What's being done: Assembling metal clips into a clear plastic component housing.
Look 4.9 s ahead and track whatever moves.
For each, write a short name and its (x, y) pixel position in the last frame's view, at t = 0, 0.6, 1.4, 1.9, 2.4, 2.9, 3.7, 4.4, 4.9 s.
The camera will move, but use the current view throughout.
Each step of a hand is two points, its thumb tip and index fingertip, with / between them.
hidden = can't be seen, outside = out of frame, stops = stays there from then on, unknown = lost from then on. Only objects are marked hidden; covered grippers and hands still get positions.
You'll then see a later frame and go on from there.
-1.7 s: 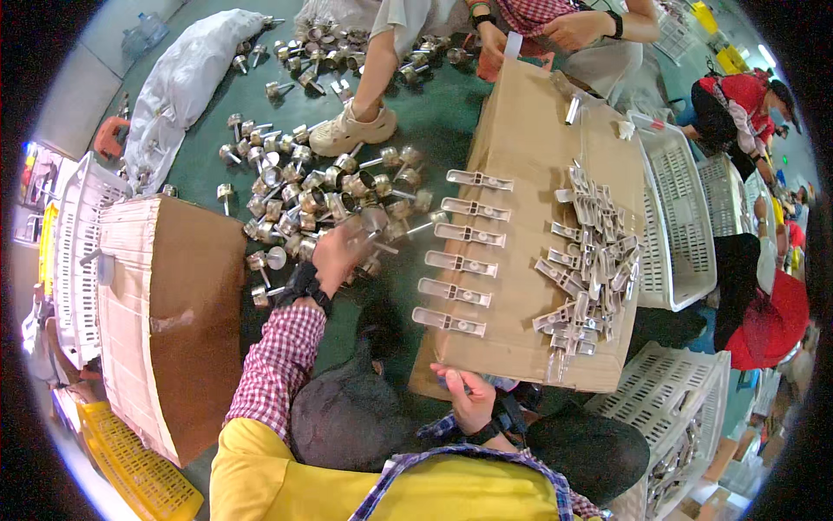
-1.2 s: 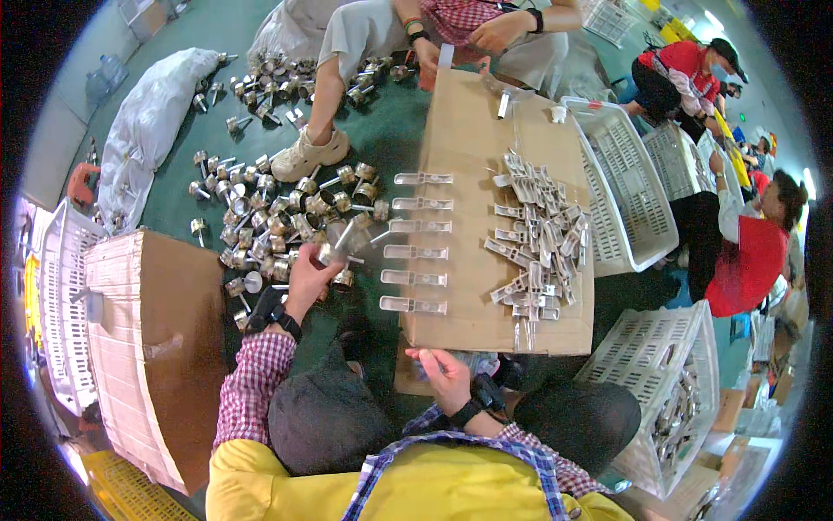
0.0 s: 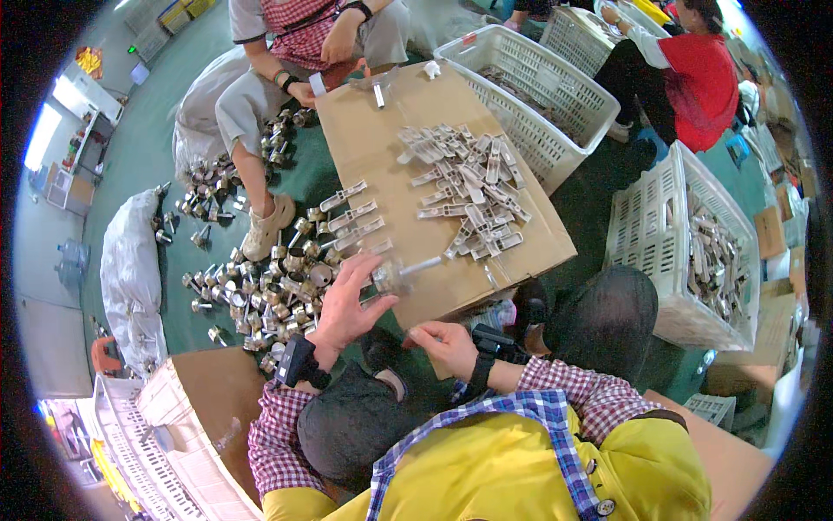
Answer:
metal cup hub with stem: (388, 275) (388, 281) (393, 276) (375, 256) (365, 236) (353, 213) (354, 208) (348, 191) (338, 181)
left hand: (393, 298)/(379, 259) (386, 307)/(387, 270) (401, 300)/(382, 261) (384, 288)/(373, 245) (374, 253)/(367, 224) (363, 242)/(356, 194) (360, 231)/(350, 184) (357, 209)/(355, 188) (344, 210)/(336, 168)
right hand: (414, 333)/(409, 342) (396, 293)/(386, 309) (396, 292)/(391, 250) (372, 254)/(378, 244) (383, 271)/(363, 218) (364, 242)/(353, 217) (371, 156)/(363, 128) (352, 220)/(345, 172) (351, 198)/(342, 184)

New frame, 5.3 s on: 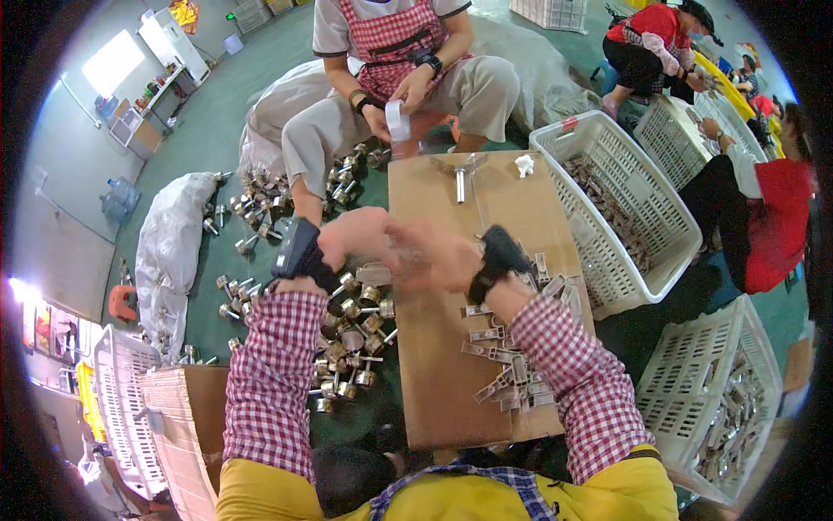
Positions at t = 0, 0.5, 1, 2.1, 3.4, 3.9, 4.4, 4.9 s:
metal cup hub with stem: (404, 250) (395, 226) (406, 212) (408, 316) (409, 241) (399, 219) (399, 269) (451, 375)
left hand: (396, 266)/(399, 245) (388, 250)/(395, 214) (399, 238)/(402, 202) (394, 354)/(401, 302) (399, 266)/(405, 225) (378, 277)/(374, 240) (387, 359)/(392, 352) (442, 498)/(450, 468)
right hand: (406, 278)/(401, 232) (401, 237)/(398, 228) (406, 234)/(410, 188) (418, 341)/(410, 312) (414, 234)/(409, 215) (411, 250)/(409, 201) (415, 295)/(408, 252) (448, 414)/(424, 355)

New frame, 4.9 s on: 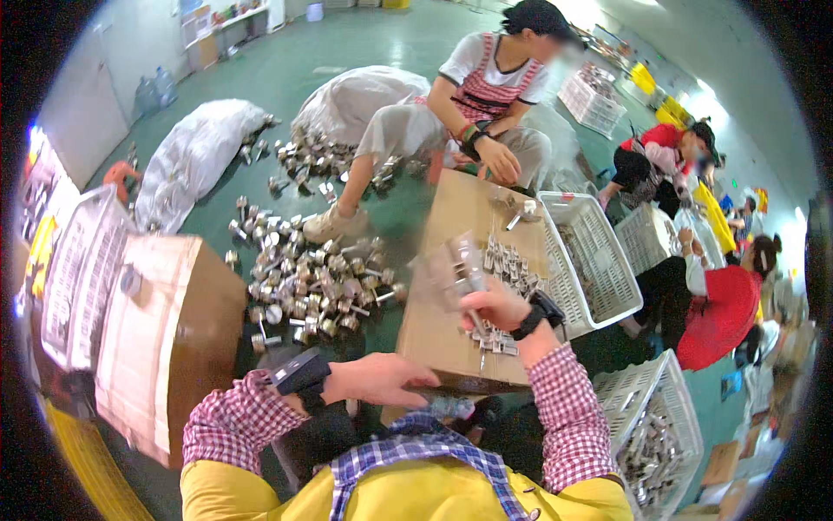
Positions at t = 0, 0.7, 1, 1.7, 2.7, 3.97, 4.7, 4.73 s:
metal cup hub with stem: (466, 284) (596, 389) (573, 369) (513, 416) (450, 377) (499, 400) (452, 395) (451, 393)
left hand: (421, 403)/(428, 382) (450, 363)/(478, 347) (405, 333)/(421, 326) (422, 309)/(430, 308) (446, 335)/(446, 327) (420, 346)/(422, 343) (451, 368)/(456, 370) (449, 366)/(454, 368)
right hand: (463, 303)/(445, 275) (639, 404)/(580, 333) (591, 392)/(556, 347) (558, 400)/(515, 381) (473, 411)/(481, 381) (516, 421)/(507, 371) (449, 432)/(456, 384) (448, 431)/(456, 383)

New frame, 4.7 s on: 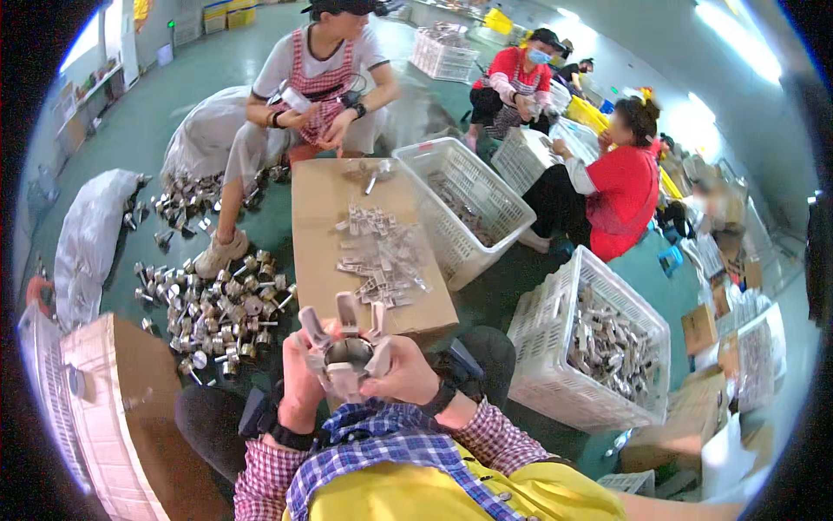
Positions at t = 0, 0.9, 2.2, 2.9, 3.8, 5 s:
metal cup hub with stem: (348, 354) (344, 337) (364, 347) (368, 350) (434, 318) (397, 172)
left hand: (334, 329)/(342, 330) (298, 320)/(308, 317) (337, 348)/(346, 310) (347, 354)/(349, 315) (426, 373)/(419, 291) (341, 266)/(342, 246)
right hand: (358, 391)/(348, 343) (366, 376)/(360, 308) (384, 374)/(352, 316) (384, 391)/(357, 320) (431, 348)/(425, 308) (420, 187)/(415, 182)

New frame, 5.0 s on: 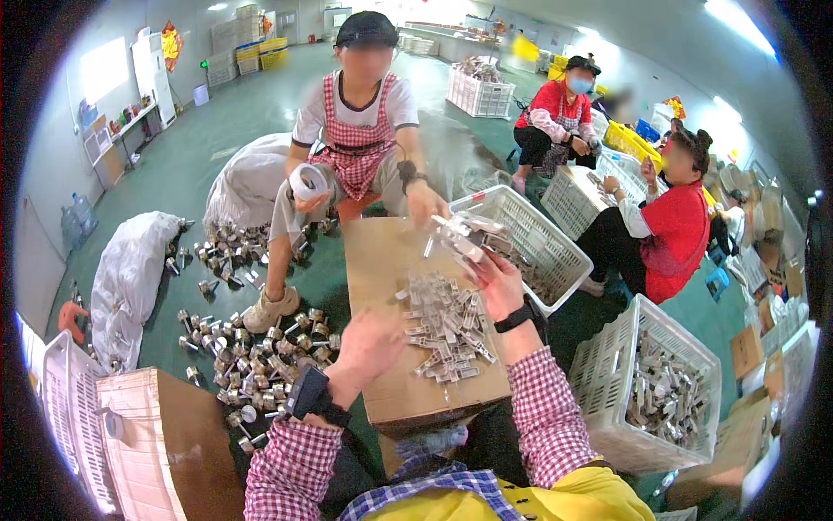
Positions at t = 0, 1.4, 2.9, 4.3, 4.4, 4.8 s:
metal cup hub with stem: (458, 240) (436, 328) (443, 339) (458, 314) (452, 308) (458, 327)
left hand: (405, 343)/(405, 321) (451, 358)/(454, 349) (449, 375)/(451, 353) (450, 352)/(435, 347) (453, 349)/(446, 349) (462, 370)/(465, 368)
right hand: (484, 256)/(477, 248) (439, 387)/(434, 299) (427, 389)/(441, 314) (505, 311)/(466, 276) (513, 314)/(462, 275) (469, 343)/(452, 285)

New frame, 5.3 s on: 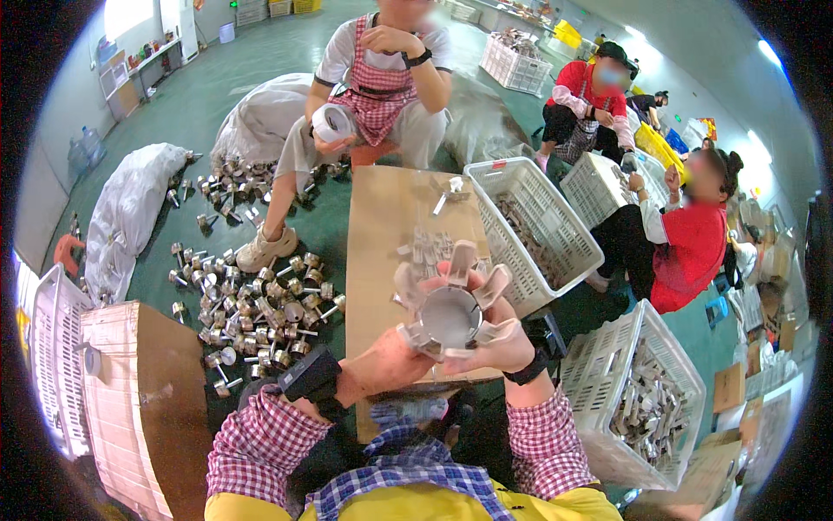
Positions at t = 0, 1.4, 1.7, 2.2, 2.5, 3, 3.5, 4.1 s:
metal cup hub with stem: (449, 317) (395, 258) (412, 262) (405, 259) (380, 225) (342, 203) (349, 208) (346, 218)
finished metal hub with clips: hidden (635, 395) (640, 400) (650, 281) (562, 212) (532, 237) (518, 248) (451, 186)
left hand: (442, 355)/(450, 339) (410, 297)/(405, 302) (421, 299)/(418, 304) (421, 297)/(419, 303) (405, 269)/(406, 278) (360, 240)/(361, 249) (330, 234)/(330, 220) (345, 252)/(332, 260)
right hand: (443, 375)/(445, 267) (641, 394)/(646, 396) (644, 408)/(636, 416) (647, 316)/(627, 321) (560, 249)/(537, 264) (519, 249)/(504, 265) (490, 265)/(485, 267) (447, 221)/(430, 209)

